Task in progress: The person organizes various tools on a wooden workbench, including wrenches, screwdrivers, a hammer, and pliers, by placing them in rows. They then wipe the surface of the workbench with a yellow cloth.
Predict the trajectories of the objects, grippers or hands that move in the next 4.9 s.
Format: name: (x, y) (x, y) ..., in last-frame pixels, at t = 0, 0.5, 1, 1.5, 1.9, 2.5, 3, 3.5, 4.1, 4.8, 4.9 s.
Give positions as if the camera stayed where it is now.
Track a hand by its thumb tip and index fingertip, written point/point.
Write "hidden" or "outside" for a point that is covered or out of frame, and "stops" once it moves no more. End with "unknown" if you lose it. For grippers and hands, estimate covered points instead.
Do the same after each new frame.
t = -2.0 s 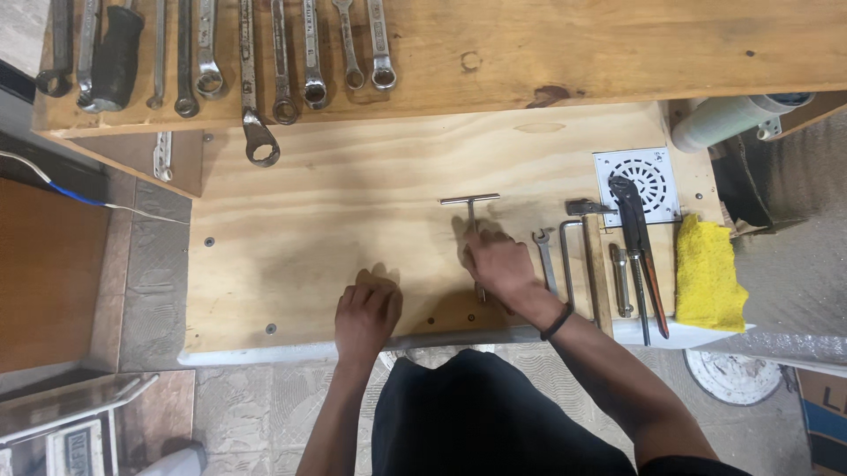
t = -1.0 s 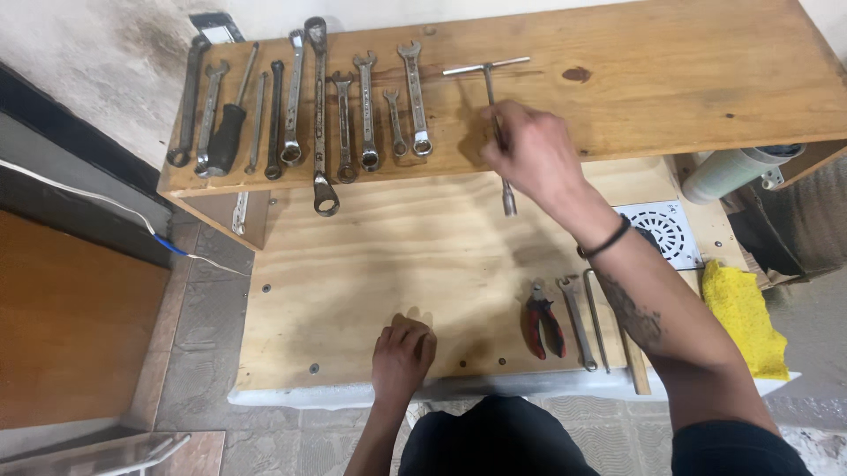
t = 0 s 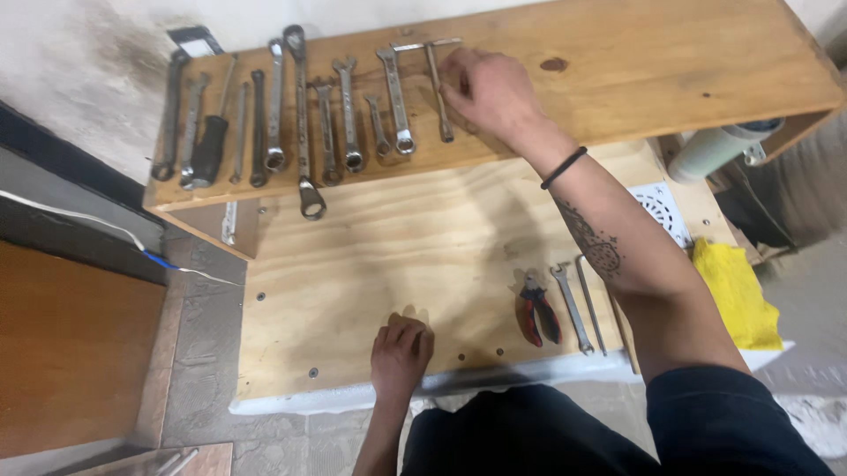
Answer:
red and black cutting pliers: (535, 307) (535, 307) (538, 307) (527, 221) (467, 73) (462, 73) (465, 81) stops
small combination wrench: (572, 308) (572, 308) (572, 308) (572, 308) (572, 308) (572, 308) (572, 308) (569, 307) (580, 294) (513, 66) (505, 69)
right hand: (445, 83)/(447, 72) (526, 293)/(532, 261) (521, 334)/(530, 293) (520, 253)/(520, 206) (455, 105)/(464, 57) (452, 88)/(466, 50) (577, 238)/(581, 214) (574, 330)/(575, 314) (568, 322)/(573, 288) (505, 96)/(509, 57) (492, 95)/(500, 62)

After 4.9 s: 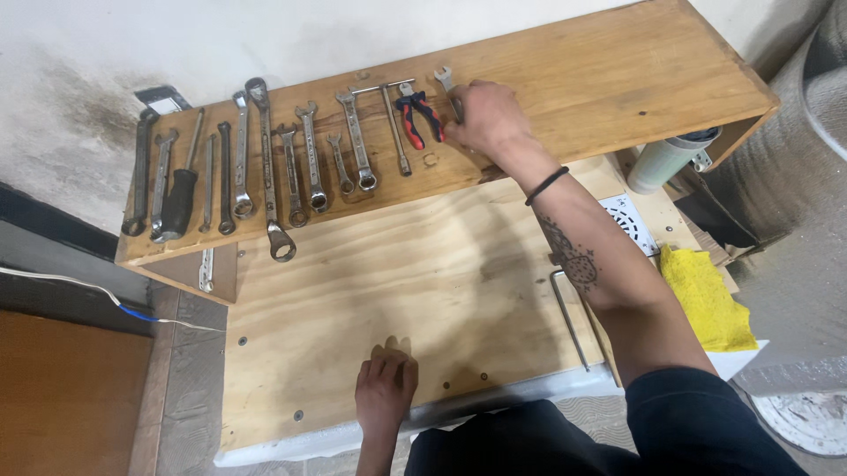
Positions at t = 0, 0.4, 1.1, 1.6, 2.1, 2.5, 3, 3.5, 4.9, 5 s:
small combination wrench: (457, 103) (453, 117) stops
long L-shaped hex key: (566, 319) (566, 319) (566, 319) (568, 311) (571, 324) (563, 252) (485, 97) (472, 103) (479, 112) (479, 112)
wooden-handled hammer: (592, 317) (592, 317) (592, 317) (592, 317) (592, 317) (592, 317) (592, 317) (592, 317) (598, 300) (597, 297)
right hand: (447, 127)/(451, 97) (445, 135)/(446, 108) (555, 251)/(556, 228) (574, 340)/(571, 320) (554, 338)/(565, 317) (574, 284)/(563, 252) (494, 119)/(484, 99) (461, 110)/(475, 104) (594, 328)/(603, 318) (600, 342)/(608, 317)

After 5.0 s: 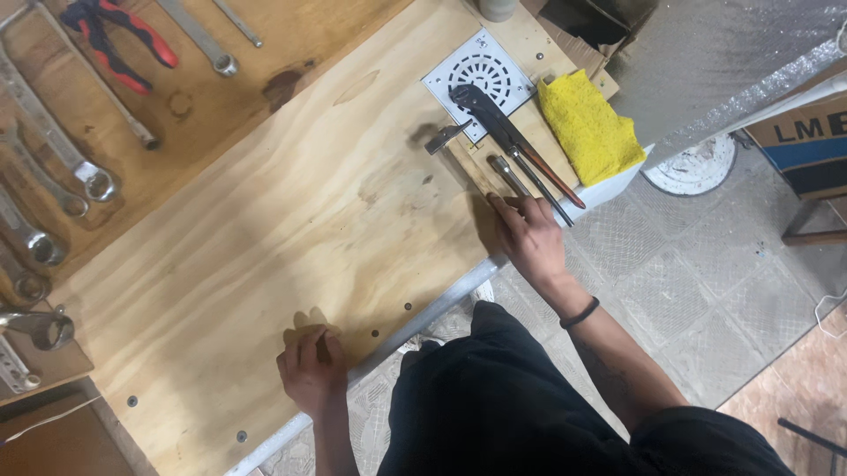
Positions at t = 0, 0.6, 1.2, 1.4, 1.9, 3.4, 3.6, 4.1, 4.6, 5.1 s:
wooden-handled hammer: (478, 178) outside outside outside outside stops
short socket extension bar: (512, 182) (512, 182) (512, 182) (512, 182) (512, 182) (459, 93) outside outside outside outside
right hand: (497, 220)/(496, 192) (378, 31)/outside outside outside (443, 85)/(439, 36) (467, 111)/(461, 82) (407, 23)/outside outside outside (551, 117)/(556, 96)

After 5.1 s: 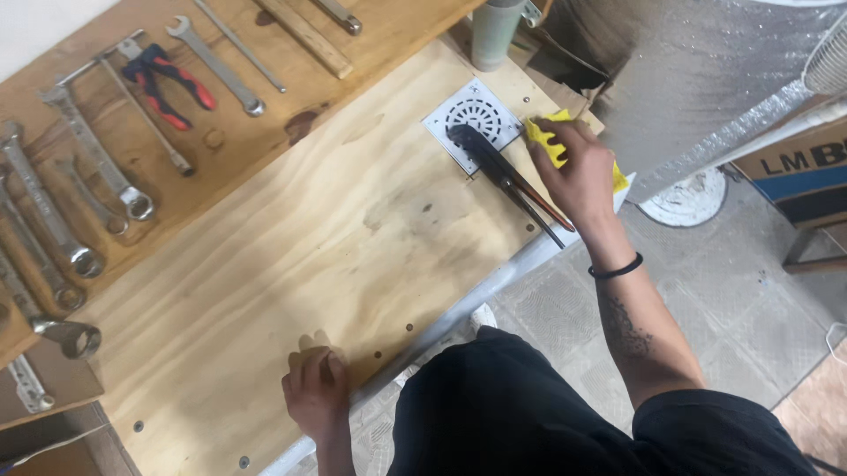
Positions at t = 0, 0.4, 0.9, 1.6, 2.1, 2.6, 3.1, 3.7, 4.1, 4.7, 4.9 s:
dark pipe wrench: (510, 180) (512, 169) (509, 173) (474, 40) outside outside outside stops
yellow cloth: (572, 152) (572, 152) (572, 152) (572, 152) (572, 152) (572, 152) (572, 152) (574, 154) (574, 149) (568, 181) (517, 176)
right hand: (533, 142)/(536, 124) (522, 218)/(540, 188) (517, 214)/(534, 186) (503, 128)/(526, 79) (380, 10)/outside outside outside (565, 151)/(578, 127) (547, 153)/(556, 127) (547, 193)/(551, 163) (492, 194)/(496, 160)

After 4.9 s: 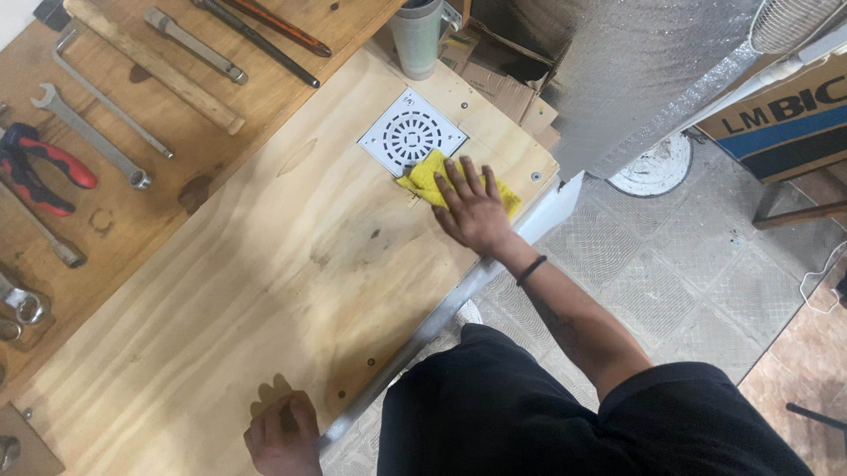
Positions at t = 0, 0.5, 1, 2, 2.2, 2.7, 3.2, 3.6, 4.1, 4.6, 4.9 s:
yellow cloth: (457, 189) (472, 204) (432, 234) (390, 294) (420, 261) (358, 334) (264, 331) (331, 306) (290, 428) outside (256, 454)
left hand: (284, 393)/(286, 395) (285, 395)/(293, 406) (309, 424)/(310, 424) (301, 466)/(304, 468) outside/(322, 475) outside outside outside outside outside outside
right hand: (435, 210)/(435, 173) (455, 222)/(449, 185) (423, 253)/(416, 241) (369, 317)/(346, 283) (396, 282)/(372, 250) (345, 367)/(309, 349) (248, 366)/(222, 338) (333, 334)/(297, 323) (305, 462)/(255, 471) outside outside

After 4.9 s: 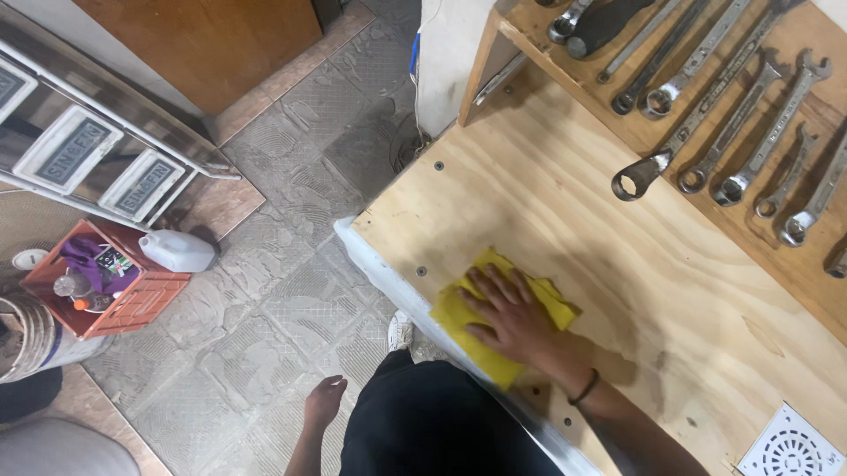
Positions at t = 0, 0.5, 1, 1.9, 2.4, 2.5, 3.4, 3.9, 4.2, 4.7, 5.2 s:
yellow cloth: (502, 315) (428, 209) (511, 200) (464, 213) (544, 221) (503, 215) (534, 355) (546, 286) (630, 410) (590, 415) (623, 367)
left hand: (346, 377)/(344, 376) (343, 381)/(342, 380) (344, 370)/(342, 368) (341, 365)/(342, 363) (348, 360)/(346, 358) (350, 358)/(347, 357) (363, 355)/(361, 351) (380, 353)/(379, 349) (385, 352)/(383, 347) (390, 354)/(388, 349) (392, 356)/(387, 351)
right hand: (468, 331)/(460, 287) (390, 217)/(395, 177) (478, 196)/(489, 162) (430, 211)/(439, 176) (509, 212)/(527, 182) (473, 204)/(489, 173) (492, 354)/(498, 311) (513, 279)/(525, 241) (587, 398)/(603, 361) (554, 402)/(572, 367) (593, 345)/(623, 318)

